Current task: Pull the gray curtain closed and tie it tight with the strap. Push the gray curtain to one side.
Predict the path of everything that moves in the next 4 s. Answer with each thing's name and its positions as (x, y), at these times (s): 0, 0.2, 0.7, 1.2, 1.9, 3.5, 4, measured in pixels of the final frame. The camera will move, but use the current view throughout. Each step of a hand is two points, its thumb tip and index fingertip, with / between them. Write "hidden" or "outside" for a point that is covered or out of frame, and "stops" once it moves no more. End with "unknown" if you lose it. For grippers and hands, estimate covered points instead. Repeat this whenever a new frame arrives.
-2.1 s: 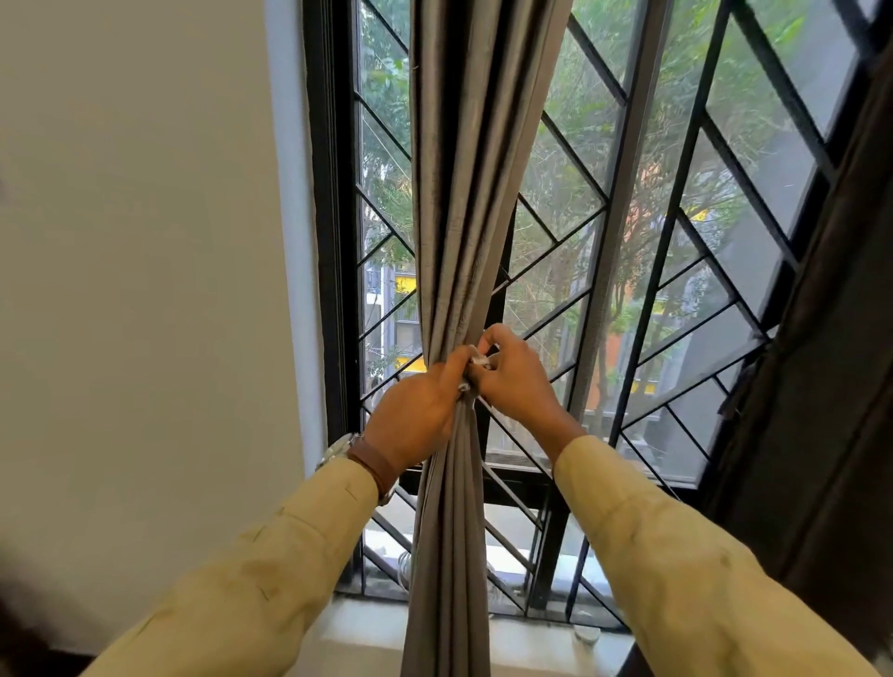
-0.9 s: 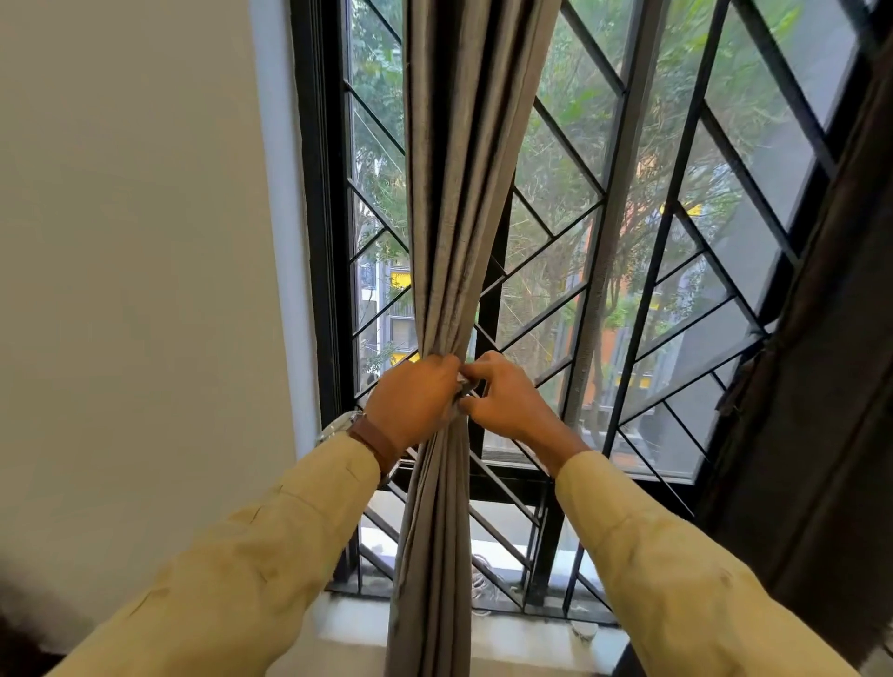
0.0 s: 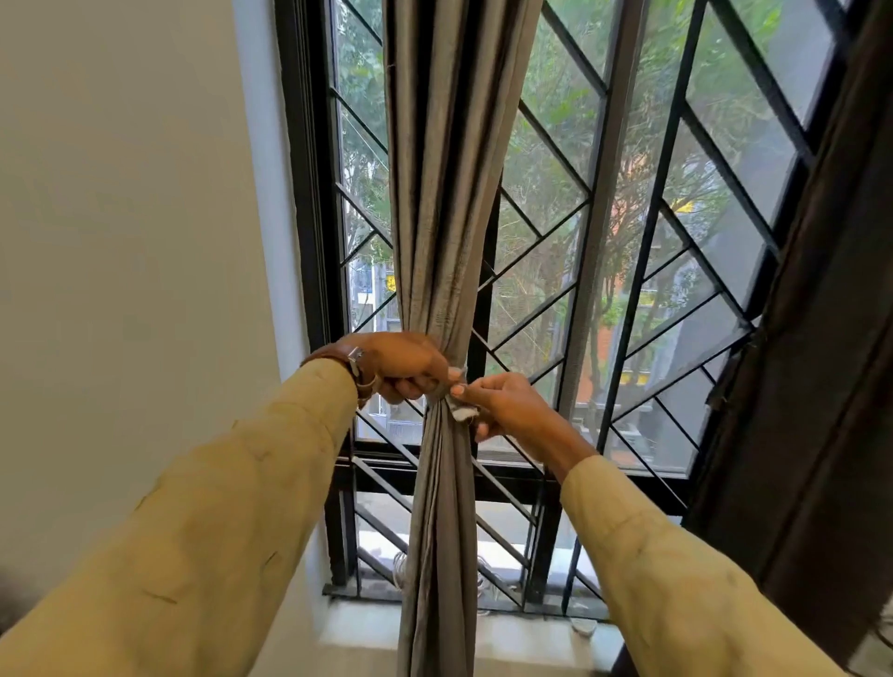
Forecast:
gray curtain: (438, 286) (441, 285) (440, 281) (433, 274) (422, 277) hidden hidden
gray curtain strap: (459, 399) (457, 387) (450, 383) (439, 377) (423, 377) hidden hidden
left hand: (454, 378)/(433, 379) (448, 380)/(443, 393) (440, 375)/(436, 393) (414, 364)/(418, 365) (373, 355)/(370, 376) unknown
right hand: (452, 389)/(456, 408) (454, 392)/(456, 403) (450, 385)/(445, 400) (461, 380)/(463, 400) (478, 388)/(486, 409) unknown

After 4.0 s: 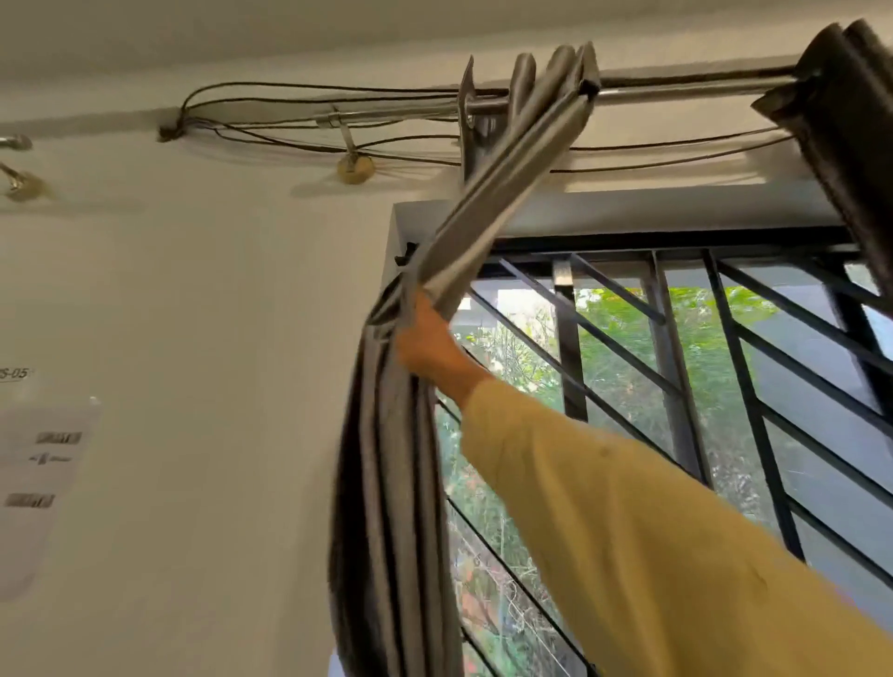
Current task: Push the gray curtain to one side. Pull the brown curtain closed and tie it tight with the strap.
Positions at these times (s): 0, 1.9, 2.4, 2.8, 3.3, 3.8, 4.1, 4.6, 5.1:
brown curtain: (854, 140) (854, 140) (854, 140) (854, 140) (854, 140) (854, 140) (854, 140) outside outside

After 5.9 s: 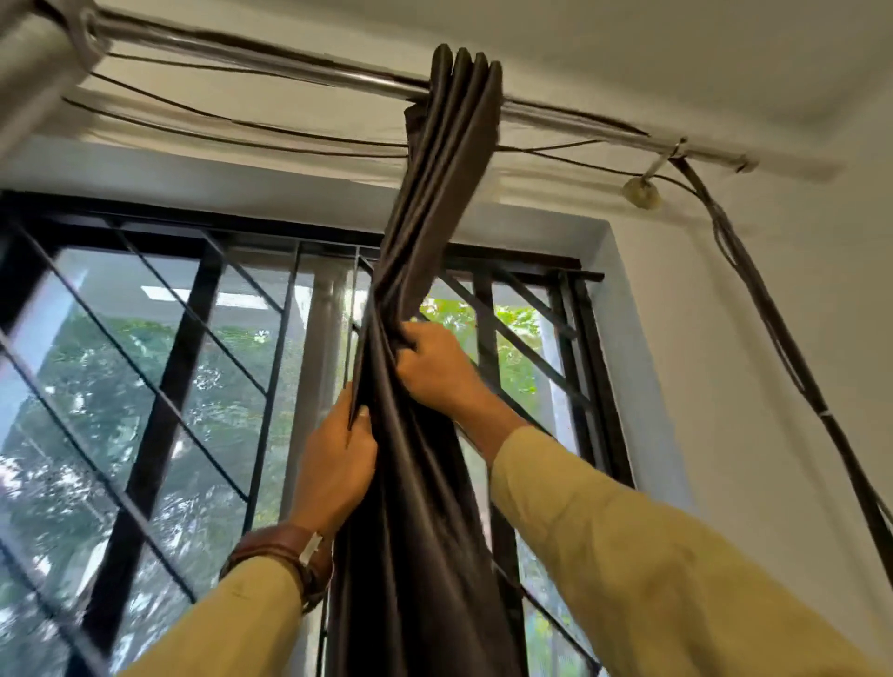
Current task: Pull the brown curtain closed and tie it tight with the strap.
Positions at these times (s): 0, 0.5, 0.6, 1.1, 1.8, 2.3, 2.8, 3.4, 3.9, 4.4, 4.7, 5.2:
brown curtain: (419, 544) (410, 657) outside outside outside outside outside outside outside outside outside outside
left hand: (369, 407)/(366, 380) (361, 449)/(368, 484) (372, 490)/(375, 526) outside/(401, 657) outside outside outside outside outside outside outside outside
right hand: (400, 353)/(388, 361) (435, 401)/(418, 394) (464, 431)/(450, 377) (547, 539)/(524, 453) outside outside outside outside outside outside outside outside

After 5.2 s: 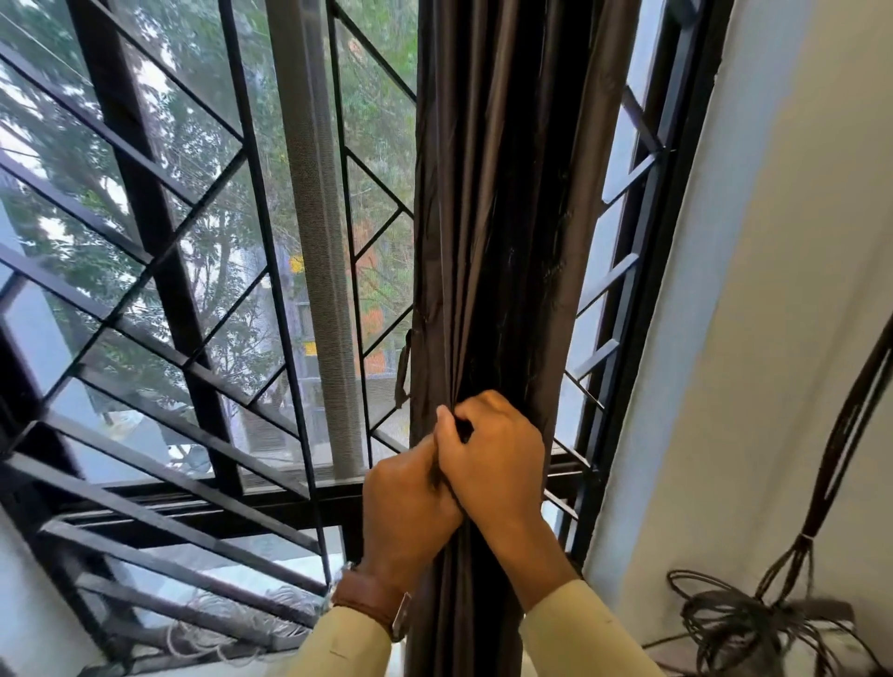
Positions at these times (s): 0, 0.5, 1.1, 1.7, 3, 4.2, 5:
brown curtain: (491, 314) (488, 311) (498, 309) (488, 308) (475, 300) stops
left hand: (455, 458)/(461, 451) (483, 371)/(439, 415) (444, 383)/(426, 419) (464, 384)/(445, 427) (454, 397)/(431, 434) (451, 389)/(439, 423) (443, 390)/(422, 422)
right hand: (442, 407)/(452, 428) (451, 421)/(456, 407) (549, 393)/(594, 382) (470, 413)/(468, 410) (484, 403)/(484, 400) (458, 408)/(451, 402) (502, 383)/(513, 356)

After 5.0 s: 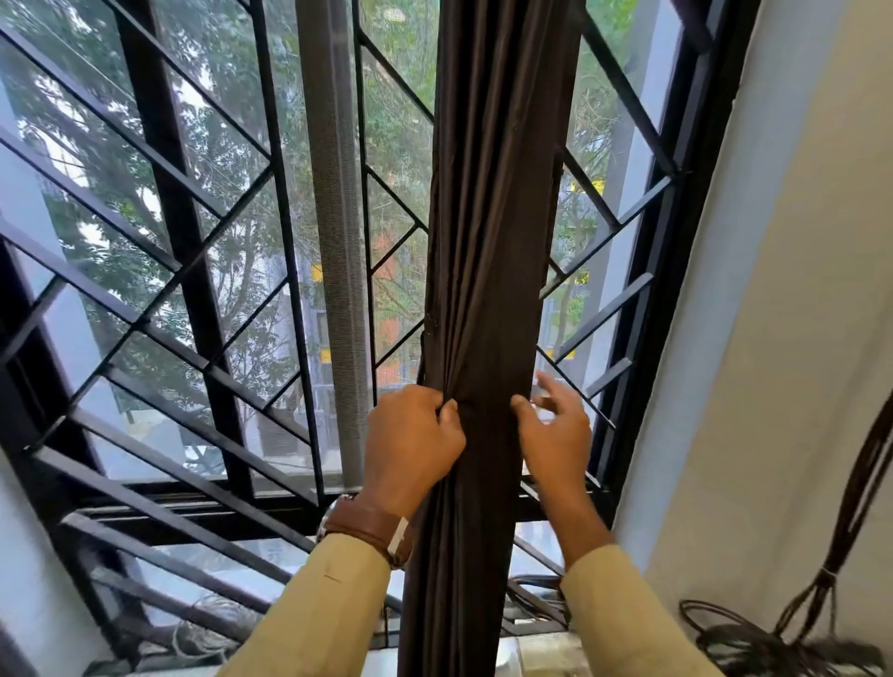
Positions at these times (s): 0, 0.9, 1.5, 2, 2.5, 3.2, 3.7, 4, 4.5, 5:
brown curtain: (483, 321) (469, 321) (461, 325) (467, 323) (464, 324) (454, 326) (452, 322) (456, 326) (465, 323) (455, 325)
left hand: (451, 404)/(430, 435) (462, 396)/(454, 423) (464, 392)/(442, 427) (441, 395)/(425, 427) (453, 391)/(443, 409) (453, 395)/(432, 430) (443, 409)/(421, 443) (426, 399)/(409, 428) (449, 391)/(441, 411) (457, 392)/(441, 426)
right hand: (511, 399)/(523, 372) (467, 412)/(461, 422) (468, 421)/(453, 436) (496, 385)/(494, 378) (467, 412)/(463, 415) (455, 430)/(441, 431) (475, 388)/(478, 362) (483, 390)/(479, 394) (459, 411)/(452, 421) (461, 422)/(445, 428)

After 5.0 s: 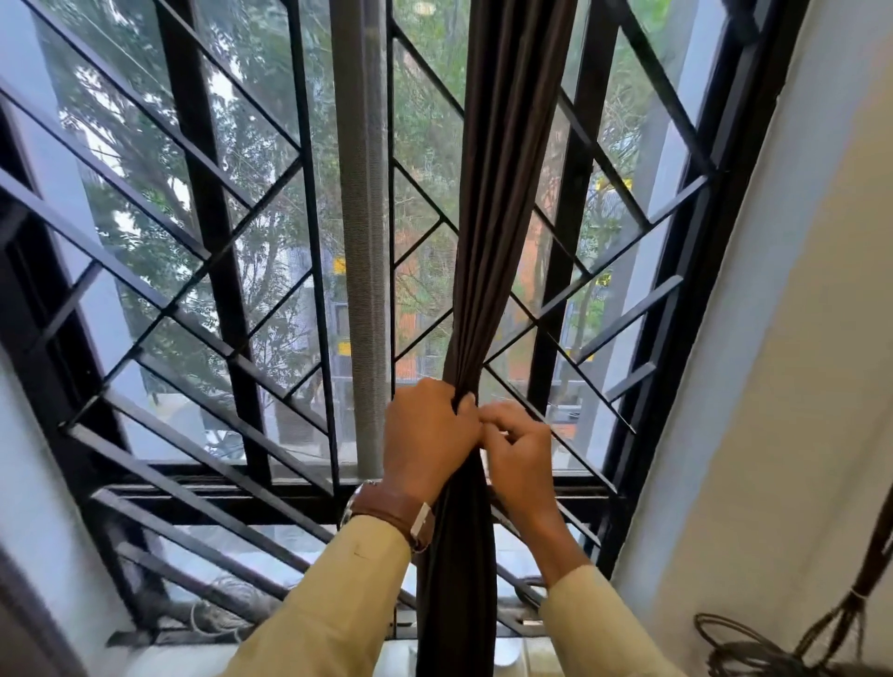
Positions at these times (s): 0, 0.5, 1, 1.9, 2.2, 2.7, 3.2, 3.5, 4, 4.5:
brown curtain: (477, 321) (491, 314) (499, 310) (494, 312) (498, 306) (490, 310) (498, 305) (483, 304) (484, 306) (474, 309)
brown curtain strap: hidden (445, 383) (457, 385) (422, 353) (440, 370) (417, 373) (459, 364) (456, 360) (503, 389) (471, 395)
left hand: (476, 389)/(459, 422) (485, 412)/(467, 433) (492, 413)/(476, 437) (497, 419)/(482, 439) (486, 413)/(468, 439) (478, 396)/(459, 377) (493, 370)/(461, 382) (471, 359)/(449, 372) (475, 348)/(447, 370) (455, 373)/(439, 376)
right hand: (480, 419)/(463, 423) (489, 347)/(468, 344) (485, 346)/(462, 338) (476, 324)/(449, 335) (500, 306)/(453, 342) (467, 364)/(465, 363) (477, 355)/(468, 349) (460, 349)/(471, 359) (490, 352)/(493, 380) (465, 361)/(447, 368)

